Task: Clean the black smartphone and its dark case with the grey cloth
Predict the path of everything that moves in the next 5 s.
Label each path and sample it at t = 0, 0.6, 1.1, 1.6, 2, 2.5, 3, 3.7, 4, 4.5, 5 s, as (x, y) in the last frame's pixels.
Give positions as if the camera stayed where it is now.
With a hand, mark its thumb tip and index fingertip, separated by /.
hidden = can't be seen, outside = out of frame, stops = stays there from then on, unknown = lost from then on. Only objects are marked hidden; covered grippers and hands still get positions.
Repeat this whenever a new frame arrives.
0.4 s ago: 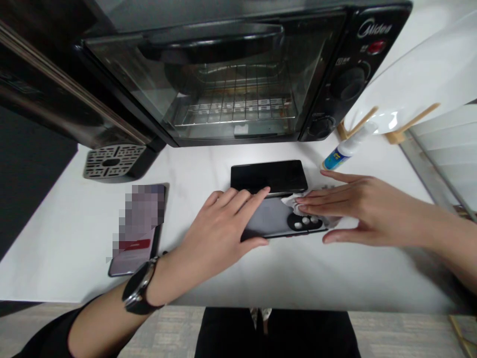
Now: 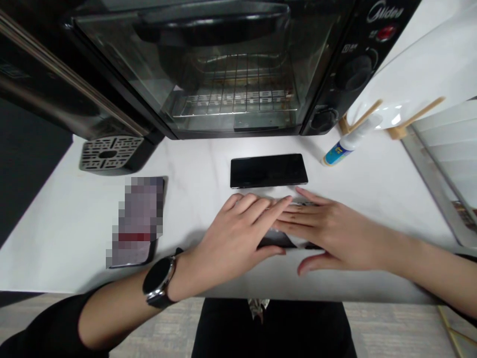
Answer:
dark phone case: (283, 229) (291, 217) (308, 217) (309, 215) (309, 216) (307, 216) (305, 217) (310, 217) (312, 223) (312, 223) (308, 225)
grey cloth: (297, 219) (292, 205) (288, 209) (289, 225) (285, 221) (300, 214) (303, 209) (292, 219) (289, 224) (293, 226) (301, 235)
left hand: (285, 256)/(290, 198) (285, 245)/(283, 189) (282, 244)/(293, 183) (289, 264)/(293, 186) (285, 254)/(294, 183) (289, 261)/(294, 186) (289, 267)/(298, 187) (286, 253)/(287, 182) (289, 260)/(293, 187) (292, 259)/(295, 185) (284, 251)/(291, 188)
right hand: (295, 282)/(268, 223) (298, 252)/(282, 214) (293, 256)/(281, 211) (297, 254)/(280, 249) (291, 262)/(270, 232) (297, 254)/(283, 234) (294, 254)/(281, 221) (299, 258)/(285, 234) (287, 265)/(274, 214) (288, 259)/(272, 214) (303, 271)/(301, 250)

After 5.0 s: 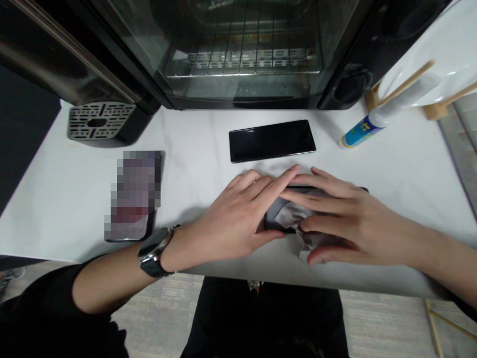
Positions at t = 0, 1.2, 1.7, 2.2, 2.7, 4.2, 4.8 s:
dark phone case: (317, 211) (306, 207) (299, 197) (298, 192) (298, 195) (299, 200) (309, 196)
grey cloth: (307, 221) (323, 203) (322, 191) (326, 172) (302, 186) (314, 195) (293, 202)
left hand: (288, 236)/(302, 168) (290, 239)/(299, 162) (281, 226)/(287, 164) (277, 223)/(284, 169) (274, 220)/(286, 172) (279, 226)/(292, 173) (282, 223)/(292, 170)
right hand: (306, 257)/(305, 236) (307, 249)/(304, 204) (324, 213)/(322, 185) (311, 201)/(316, 172) (298, 241)/(290, 196) (302, 232)/(294, 193) (303, 258)/(285, 216)

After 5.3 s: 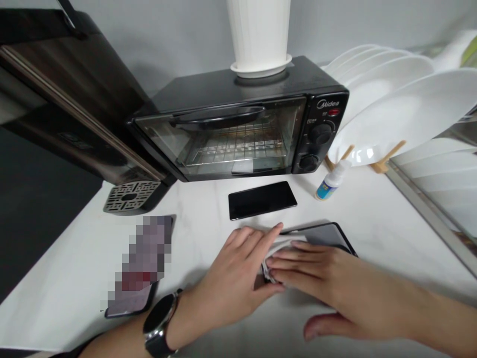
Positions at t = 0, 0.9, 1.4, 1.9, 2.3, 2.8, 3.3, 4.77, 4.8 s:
dark phone case: (309, 251) (302, 250) (304, 259) (297, 243) (293, 239) (292, 247) (298, 251) (277, 269) (277, 270)
grey cloth: (283, 254) (277, 253) (277, 260) (291, 237) (313, 225) (314, 226) (299, 245) (253, 273) (257, 268)
left hand: (285, 288)/(284, 226) (276, 283)/(277, 225) (271, 281)/(279, 226) (278, 277)/(272, 219) (278, 275)/(268, 218) (280, 288)/(271, 221) (277, 285)/(273, 222) (260, 302)/(241, 240) (261, 303)/(240, 240)
right hand: (305, 341)/(273, 272) (279, 338)/(263, 267) (280, 354)/(258, 278) (289, 306)/(282, 251) (297, 270)/(307, 228) (289, 267)/(301, 227) (265, 300)/(279, 245) (231, 338)/(245, 273) (235, 331)/(247, 272)

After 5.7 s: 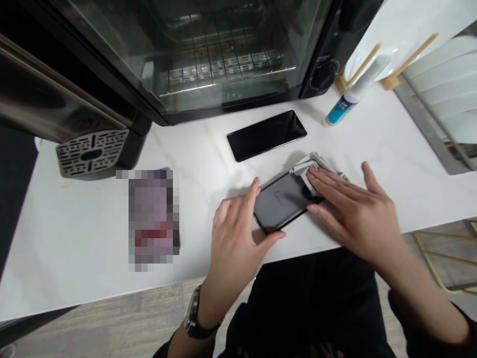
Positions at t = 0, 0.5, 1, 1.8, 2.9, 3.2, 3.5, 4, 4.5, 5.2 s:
dark phone case: (291, 196) (293, 196) (293, 199) (290, 199) (302, 194) (291, 195) (304, 203) (301, 194) stops
grey cloth: (317, 175) (275, 200) (311, 179) (316, 178) (304, 189) (340, 191) (450, 196) (282, 219) (277, 212) (288, 211)
left hand: (285, 230)/(259, 178) (278, 224)/(257, 179) (282, 228)/(264, 180) (287, 231)/(265, 179) (275, 221)/(260, 174) (264, 217)/(248, 177) (263, 220)/(271, 211) (256, 220)/(262, 231) (258, 220)/(261, 232) (258, 217)/(266, 222)
right hand: (295, 218)/(297, 185) (264, 271)/(262, 212) (273, 225)/(286, 181) (307, 204)/(306, 194) (313, 208)/(303, 200) unknown

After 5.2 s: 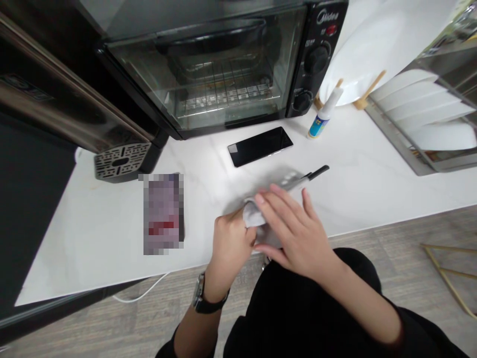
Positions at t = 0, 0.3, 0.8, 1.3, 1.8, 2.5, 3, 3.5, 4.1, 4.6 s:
grey cloth: (274, 203) (311, 179) (281, 192) (285, 190) (311, 171) (307, 168) (301, 192) (318, 170) (310, 178) (292, 194)
left hand: (252, 213)/(259, 218) (259, 210)/(268, 202) unknown
right hand: (254, 245)/(259, 196) (296, 203)/(297, 167) (233, 225)/(233, 203) (242, 213)/(241, 203) (276, 183)/(267, 182) (264, 190)/(260, 196) (296, 169)/(287, 178) (282, 186)/(279, 191) (266, 194)/(266, 197) (237, 220)/(239, 218)

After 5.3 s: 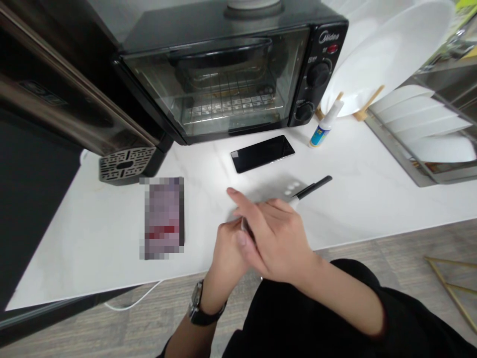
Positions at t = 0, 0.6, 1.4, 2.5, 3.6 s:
grey cloth: (291, 203) (273, 208) (245, 242) (287, 201) (294, 192)
right hand: (235, 229)/(225, 195) (272, 188)/(267, 192) (243, 214)/(248, 221) (295, 180)/(289, 194) (297, 177)/(292, 187)

